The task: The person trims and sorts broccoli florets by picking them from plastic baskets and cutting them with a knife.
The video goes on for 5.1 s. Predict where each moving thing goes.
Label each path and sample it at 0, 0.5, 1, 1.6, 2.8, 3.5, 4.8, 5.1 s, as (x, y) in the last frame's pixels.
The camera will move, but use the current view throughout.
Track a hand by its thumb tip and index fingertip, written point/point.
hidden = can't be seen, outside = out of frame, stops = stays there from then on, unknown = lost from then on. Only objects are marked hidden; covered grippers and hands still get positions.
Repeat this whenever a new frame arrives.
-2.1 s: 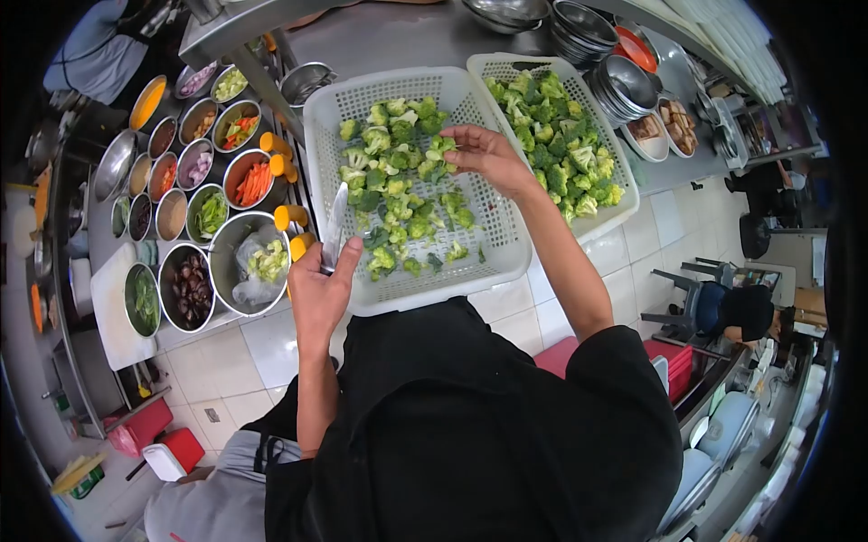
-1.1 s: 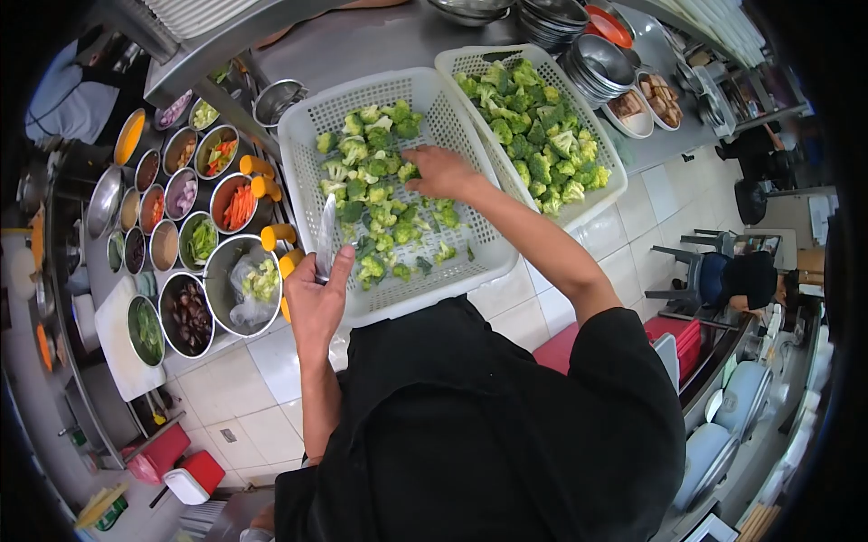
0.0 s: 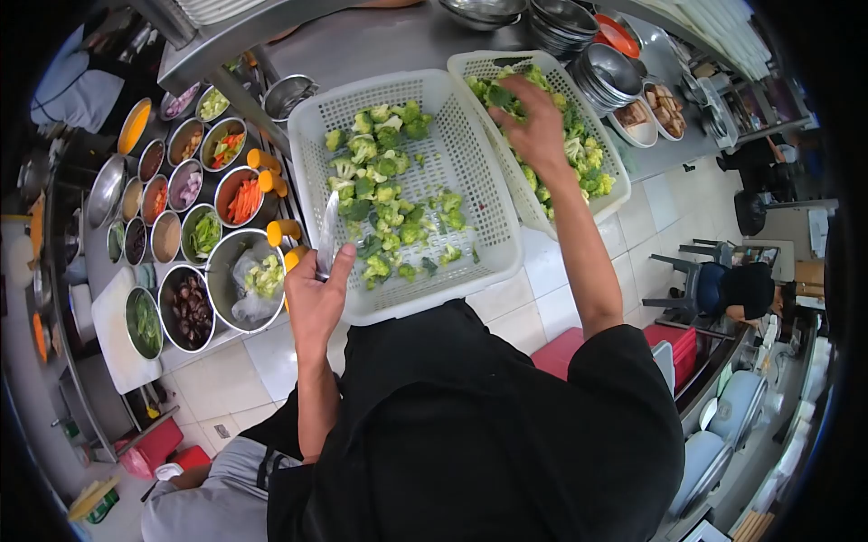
small steel knife: (328, 234) (313, 245) (299, 253) (308, 244) (301, 248) (308, 241) (306, 240) (323, 229)
pale green broccoli floret: hidden hidden (361, 155) (384, 162) (391, 148) (545, 131) hidden hidden
large broccoli floret: hidden hidden hidden hidden (370, 170) (370, 170) (547, 172) (571, 198)
left hand: (348, 248)/(338, 270) (335, 256)/(328, 272) (319, 260)/(314, 284) (327, 255)/(319, 276) (321, 256)/(317, 273) (328, 249)/(325, 270) (327, 247)/(324, 267) (344, 241)/(335, 260)
right hand: (495, 111)/(499, 82) (375, 128)/(369, 104) (359, 169)/(358, 152) (394, 143)/(378, 145) (387, 154)/(385, 138) (553, 134)/(551, 118) (549, 164)/(553, 151) (526, 141)/(532, 122)

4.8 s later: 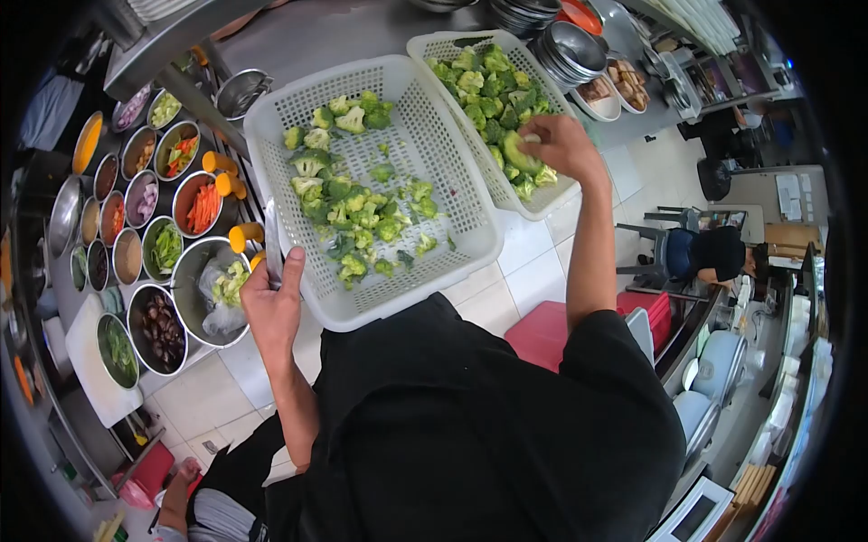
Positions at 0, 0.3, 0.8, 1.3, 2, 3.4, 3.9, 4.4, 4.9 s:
small steel knife: (273, 244) (289, 230) (263, 253) (276, 242) (293, 226) (264, 251) (267, 247) (271, 249) (249, 268)
large broccoli floret: (521, 152) (543, 179) stops
handful of broccoli florets: (374, 111) (374, 111) (370, 112) (412, 108) (550, 153) hidden hidden hidden hidden
white-stemmed broccoli floret: (350, 119) (350, 119) (350, 119) (350, 119) (350, 119) (342, 122) (504, 95) (508, 152) (508, 152)
left hand: (296, 249)/(294, 270) (313, 241)/(305, 262) (287, 259)/(288, 280) (299, 250)/(295, 267) (317, 237)/(309, 260) (289, 256)/(288, 284) (291, 252)/(290, 274) (294, 255)/(292, 276) (271, 274)/(273, 297)
right hand: (520, 143)/(522, 130) (496, 122)/(500, 102) (365, 131)/(366, 96) (422, 107)/(412, 80) (566, 176)/(547, 121) (344, 135)/(341, 101) (488, 105)/(511, 81) (322, 163)/(311, 133) (324, 205)/(300, 175)

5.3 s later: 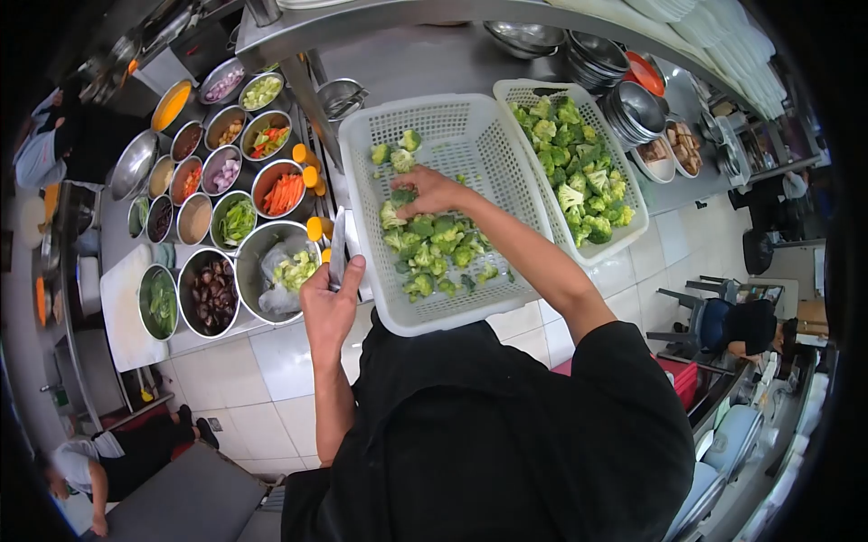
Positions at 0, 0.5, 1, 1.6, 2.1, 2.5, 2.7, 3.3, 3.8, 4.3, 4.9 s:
small steel knife: (338, 249) (340, 246) (344, 241) (338, 243) (340, 242) (349, 241) (351, 242) (348, 246) (347, 244) (353, 240) (332, 257)
white-stemmed broccoli floret: (404, 194) (456, 174) (564, 138) stops
small broccoli floret: hidden hidden hidden (424, 225) (449, 185) (588, 125) (600, 117) hidden hidden hidden hidden
pair of small broccoli florets: (406, 150) (406, 150) (406, 150) (406, 150) (406, 150) (406, 150) (406, 150) (405, 145) (406, 162) (576, 136) hidden
left hand: (358, 259)/(352, 279) (359, 257)/(354, 276) (365, 251)/(357, 273) (359, 252)/(354, 271) (359, 253)/(353, 272) (370, 249)/(363, 274) (372, 250)/(364, 275) (369, 256)/(363, 275) (369, 254)/(362, 275) (374, 252)/(367, 262) (355, 264)/(349, 288)
right hand: (403, 221)/(392, 184) (464, 174)/(452, 151) (569, 143)/(578, 129) (425, 239)/(406, 206) (443, 198)/(437, 186) (574, 121)/(590, 121) (591, 114)/(612, 116) (403, 154)/(408, 124) (407, 173)/(413, 151) (559, 134)/(580, 125) (373, 161)/(379, 144)

